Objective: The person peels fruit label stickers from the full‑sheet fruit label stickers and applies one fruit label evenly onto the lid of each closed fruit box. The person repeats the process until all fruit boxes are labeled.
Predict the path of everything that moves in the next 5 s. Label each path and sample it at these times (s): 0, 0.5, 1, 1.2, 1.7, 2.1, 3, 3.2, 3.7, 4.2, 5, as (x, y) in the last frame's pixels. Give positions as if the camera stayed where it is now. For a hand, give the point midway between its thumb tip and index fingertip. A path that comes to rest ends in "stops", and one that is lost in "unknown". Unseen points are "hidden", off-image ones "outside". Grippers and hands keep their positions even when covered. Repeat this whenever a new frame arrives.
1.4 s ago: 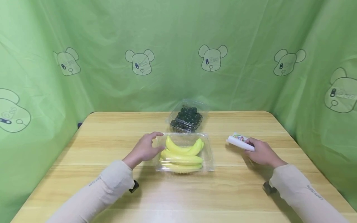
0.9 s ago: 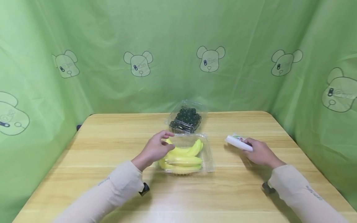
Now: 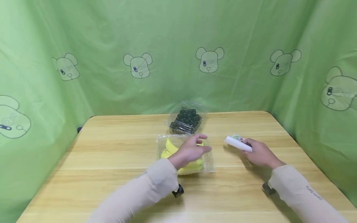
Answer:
white sheet of fruit label stickers: (238, 143) (238, 144) (239, 144) (240, 144) (241, 146) (240, 148) (242, 153) (242, 153) (245, 154) (244, 153) (246, 157)
left hand: (218, 142) (234, 140) (243, 144) (244, 146) (240, 147) (244, 145) (242, 148) (242, 147) (242, 149) (243, 146) (245, 148)

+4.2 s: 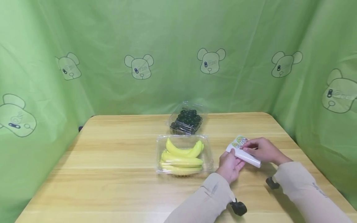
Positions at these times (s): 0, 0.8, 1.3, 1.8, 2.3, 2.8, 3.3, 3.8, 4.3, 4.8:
right hand: (251, 148) (248, 151) (249, 152) (251, 152) (251, 149) (250, 148) (250, 146) (250, 143) (251, 140) (252, 137)

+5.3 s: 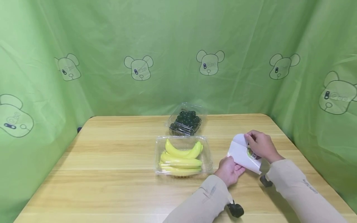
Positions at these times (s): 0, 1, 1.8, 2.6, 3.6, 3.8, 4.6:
right hand: (253, 135) (256, 133) (258, 131) (260, 131) (260, 134) stops

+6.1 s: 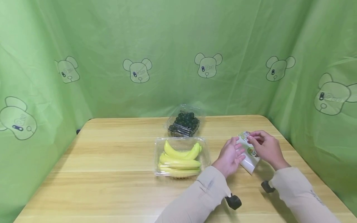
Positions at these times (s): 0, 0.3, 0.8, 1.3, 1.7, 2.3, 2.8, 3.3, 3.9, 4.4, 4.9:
round colorful fruit label sticker: (245, 138) (244, 137) (241, 136) (245, 136) (244, 138) (242, 139) (242, 140) (246, 142) (241, 137) (239, 136) (237, 136)
left hand: (245, 137) (246, 135) (246, 135) (245, 133) (244, 133) (243, 132) (241, 133) (247, 135) (239, 131) stops

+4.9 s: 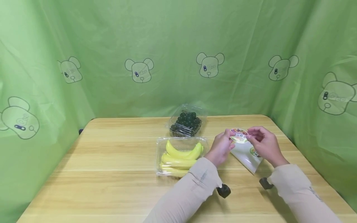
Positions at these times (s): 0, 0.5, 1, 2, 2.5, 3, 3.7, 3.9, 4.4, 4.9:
round colorful fruit label sticker: (239, 136) (236, 134) (234, 133) (228, 134) (225, 133) (221, 134) (215, 135) (214, 135) (210, 137) (208, 138)
left hand: (240, 130) (236, 127) (230, 128) (229, 133) (228, 134) (225, 134) (218, 135) (217, 136) (213, 138) (210, 139)
right hand: (255, 133) (253, 132) (250, 131) (242, 132) (238, 132) (234, 131) (228, 132) (226, 133) (224, 134) (220, 136)

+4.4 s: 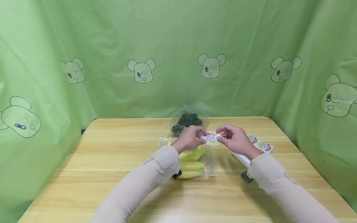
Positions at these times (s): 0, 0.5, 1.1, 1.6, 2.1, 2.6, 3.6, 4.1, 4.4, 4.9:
round colorful fruit label sticker: (211, 138) (209, 139) (205, 139) (201, 139) (198, 139) (196, 141) (191, 144) (190, 146) stops
left hand: (215, 139) (212, 140) (207, 139) (203, 139) (201, 139) (198, 139) (194, 143) (192, 146) stops
right hand: (225, 135) (222, 137) (219, 136) (215, 138) (212, 138) (209, 140) (205, 144) (203, 146) stops

